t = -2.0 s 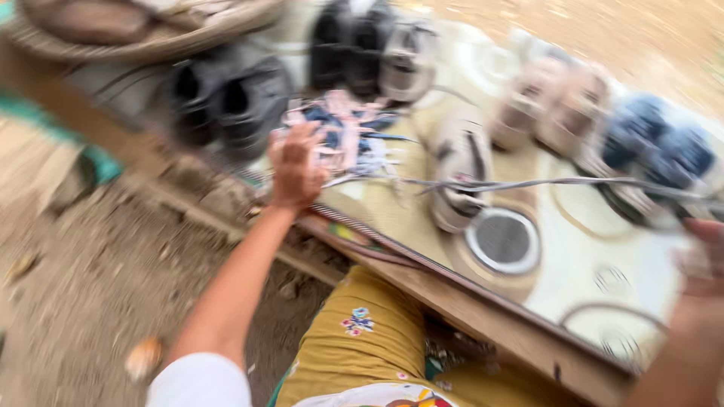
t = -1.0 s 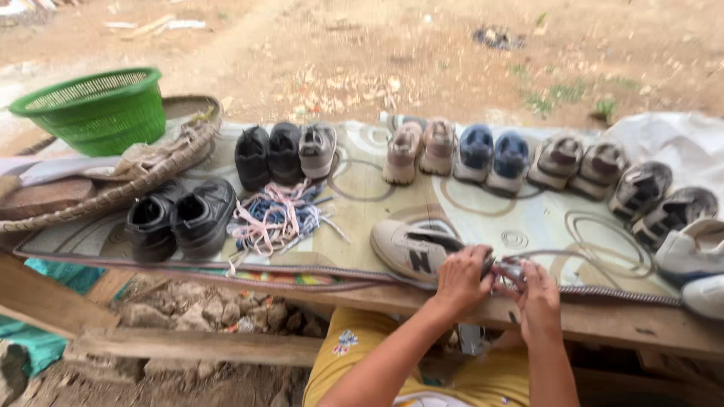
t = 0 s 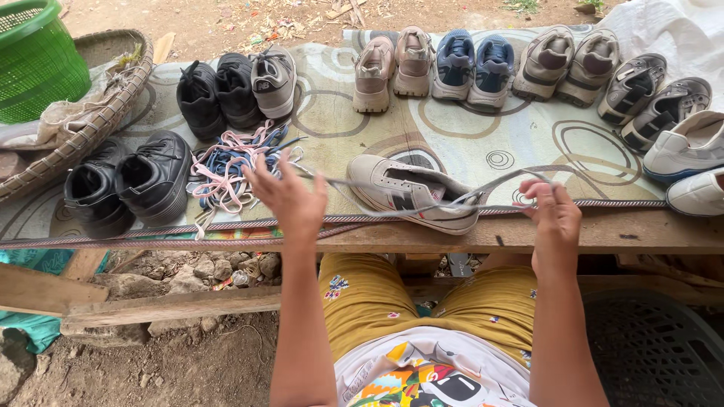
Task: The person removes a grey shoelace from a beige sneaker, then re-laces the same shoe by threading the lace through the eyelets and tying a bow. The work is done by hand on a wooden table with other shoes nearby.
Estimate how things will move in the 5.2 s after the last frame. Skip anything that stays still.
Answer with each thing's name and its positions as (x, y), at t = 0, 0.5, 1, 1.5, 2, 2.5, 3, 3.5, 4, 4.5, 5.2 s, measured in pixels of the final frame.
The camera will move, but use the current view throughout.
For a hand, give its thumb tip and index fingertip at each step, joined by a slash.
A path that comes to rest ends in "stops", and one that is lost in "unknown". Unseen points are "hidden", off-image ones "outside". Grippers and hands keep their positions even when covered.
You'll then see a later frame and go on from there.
beige sneaker with black N logo: (413, 194) (413, 194) (413, 194) (413, 194) (413, 194) (423, 204) (418, 215) stops
grey shoelace: (424, 208) (366, 220) (376, 223) (404, 137) (427, 163) (444, 158) (461, 162) (457, 175) (388, 157) (444, 151) (422, 106)
left hand: (316, 170)/(281, 148) (482, 210)/(478, 209) (440, 207)/(441, 227) (216, 165)/(219, 175) (314, 98)/(310, 84) (417, 191)/(404, 152) (376, 152)/(377, 144) (342, 131)/(329, 103) (385, 157)/(380, 151) (414, 112)/(411, 108) (283, 103)/(277, 102)
right hand: (546, 187)/(532, 201) (497, 215)/(488, 231) (502, 219)/(499, 243) (624, 118)/(635, 132) (517, 80)/(514, 82) (444, 205)/(443, 185) (499, 145)/(498, 155) (508, 152)/(521, 124) (437, 173)/(439, 169) (420, 124)/(416, 116) (572, 107)/(575, 122)

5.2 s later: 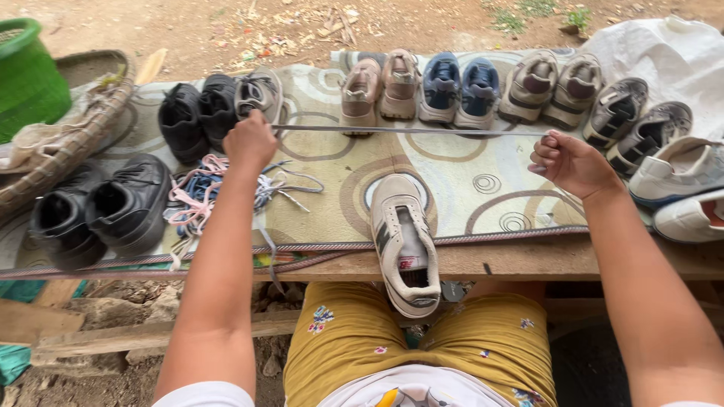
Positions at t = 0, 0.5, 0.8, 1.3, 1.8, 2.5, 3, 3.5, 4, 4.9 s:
grey shoelace: (407, 130) (444, 179) (419, 169) (425, 168) (432, 147) (516, 122) (360, 177) (379, 173) (371, 176) (367, 177)
left hand: (267, 126)/(260, 124) (340, 130)/(340, 138) (422, 147)/(409, 159) (421, 157)/(413, 168) (344, 154)/(338, 173) (250, 77)/(258, 77) (395, 200)/(394, 193) (408, 220)/(401, 213) stops
right hand: (555, 133)/(559, 148) (538, 133)/(536, 135) (414, 170)/(404, 176) (429, 168)/(420, 179) (533, 131)/(530, 138) (558, 65)/(549, 71) (441, 172)/(434, 173) (429, 197)/(428, 192) (426, 197)/(425, 191) (418, 197)/(420, 190)

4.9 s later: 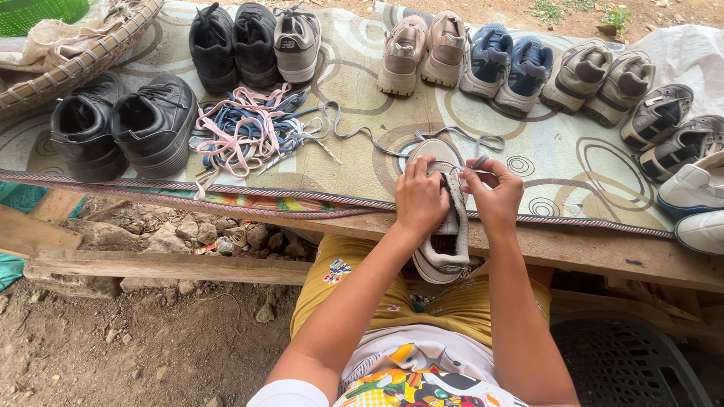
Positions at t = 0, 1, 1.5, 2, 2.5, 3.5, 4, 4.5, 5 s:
beige sneaker with black N logo: (441, 215) (444, 218) (449, 217) (448, 214) (447, 215) (444, 220) (450, 219) (473, 193) (476, 198)
grey shoelace: (409, 142) (422, 138) (433, 136) (437, 127) (389, 213) (402, 206) (415, 203) (444, 171) (440, 196)
left hand: (443, 190)/(437, 183) (447, 188)/(444, 182) (448, 184)/(443, 180) (368, 71)/(377, 66) (417, 198)/(403, 195) (440, 172)/(437, 166) (462, 166)/(438, 166) (375, 91)/(361, 91) (464, 160)/(462, 150)
right hand: (465, 169)/(467, 163) (449, 189)/(458, 172) (454, 188)/(459, 173) (448, 192)/(460, 175) (448, 193)/(460, 176) (444, 195)/(458, 178) (463, 197)/(472, 189) (490, 179)/(503, 175) (494, 182)/(503, 179)

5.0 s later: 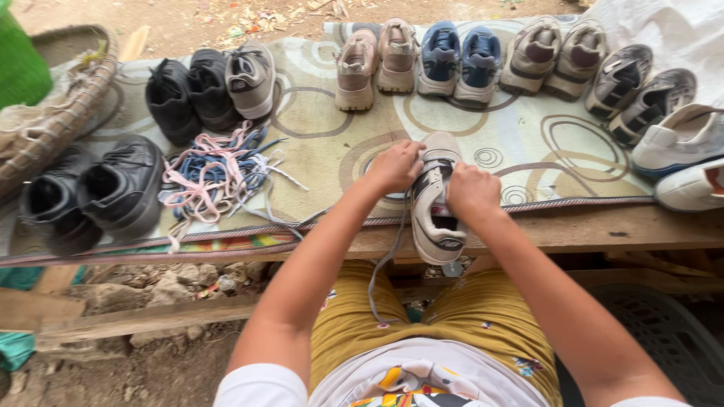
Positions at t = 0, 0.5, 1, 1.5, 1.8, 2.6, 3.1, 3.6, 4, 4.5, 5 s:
grey shoelace: (405, 203) (399, 153) (359, 145) (325, 140) (320, 142) (369, 147) (405, 135) (438, 121) (424, 92) (399, 130) (428, 107)
left hand: (421, 164)/(419, 154) (377, 149)/(372, 159) (290, 129)/(293, 132) (310, 143)/(318, 148) (322, 159)/(322, 145) (357, 156)/(366, 157) (356, 163)/(365, 176) (328, 165)/(338, 180) (282, 135)/(288, 150) (327, 137)/(340, 142) (366, 141)/(374, 145)
right hand: (454, 181)/(463, 175) (461, 181)/(463, 178) (446, 186)/(465, 189) (338, 145)/(335, 155) (330, 139)/(332, 136) (380, 142)/(384, 137) (452, 114)/(449, 118) (539, 82)/(536, 91) (553, 51)/(555, 63) (425, 156)/(417, 142) (405, 199)/(400, 195)

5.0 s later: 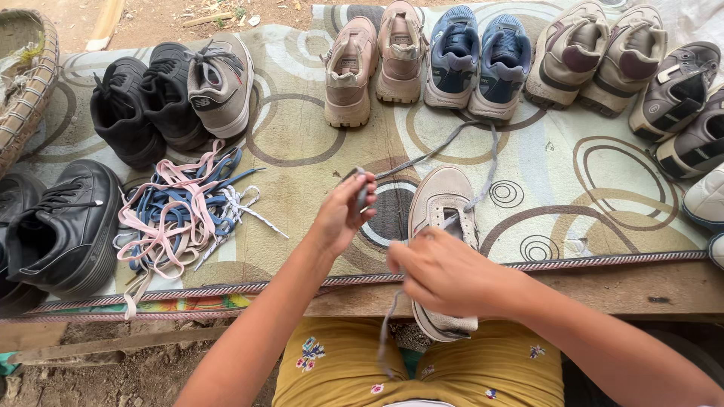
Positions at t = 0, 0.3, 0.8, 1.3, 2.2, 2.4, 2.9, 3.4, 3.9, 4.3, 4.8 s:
beige sneaker with black N logo: (443, 232) (443, 232) (443, 232) (443, 232) (446, 256) (445, 255) (444, 254) (444, 253) (444, 257) (450, 267) (410, 267)
grey shoelace: (441, 147) (462, 144) (449, 149) (447, 147) (441, 149) (440, 149) (440, 148) (440, 148) (444, 146) (441, 154) (425, 253)
left hand: (363, 178)/(373, 182) (408, 193)/(417, 186) (402, 177)/(412, 177) (424, 192)/(431, 188) (434, 205)/(433, 199) (432, 204)/(431, 198) (434, 201)/(431, 194) (436, 206)/(427, 202) (439, 217)/(427, 201) (443, 244)/(433, 208) (385, 217)/(390, 188)
right hand: (410, 276)/(403, 269) (459, 362)/(457, 346) (424, 209)/(419, 210) (439, 205)/(434, 207) (451, 228)/(450, 219) (446, 228)/(447, 218) (447, 227)/(445, 215) (445, 225)/(444, 214) (441, 213)/(443, 208) (446, 225)/(450, 222) (474, 285)/(467, 285)

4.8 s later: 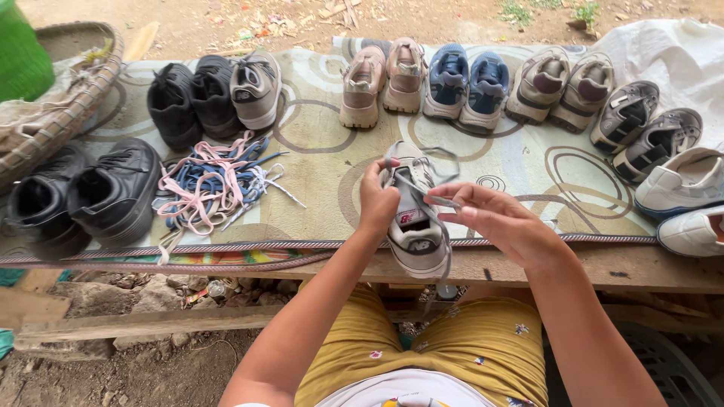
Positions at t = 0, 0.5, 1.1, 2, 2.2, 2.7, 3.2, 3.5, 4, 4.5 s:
beige sneaker with black N logo: (414, 213) (394, 213) (396, 218) (379, 237) (381, 232) (387, 233) (390, 211) (386, 194) (387, 187) (395, 185)
grey shoelace: (428, 190) (389, 167) (405, 208) (420, 235) (407, 221) (409, 299) (403, 249) (399, 244) (400, 235) (397, 243)
left hand: (391, 191)/(397, 167) (395, 74)/(401, 66) (393, 217)/(369, 164) (382, 206)/(355, 169) (384, 206)/(355, 171) (386, 211)/(362, 173) (381, 214)/(376, 175) (381, 217)/(377, 175) (388, 183)/(394, 168) (393, 174)/(392, 173)
right hand: (464, 213)/(459, 216) (420, 255)/(410, 258) (430, 239)/(426, 244) (384, 197)/(387, 191) (397, 230)/(404, 227) (440, 336)/(449, 319) (402, 185)/(409, 178) (403, 164)/(405, 159) (405, 168)/(396, 162) (401, 191)/(409, 188)

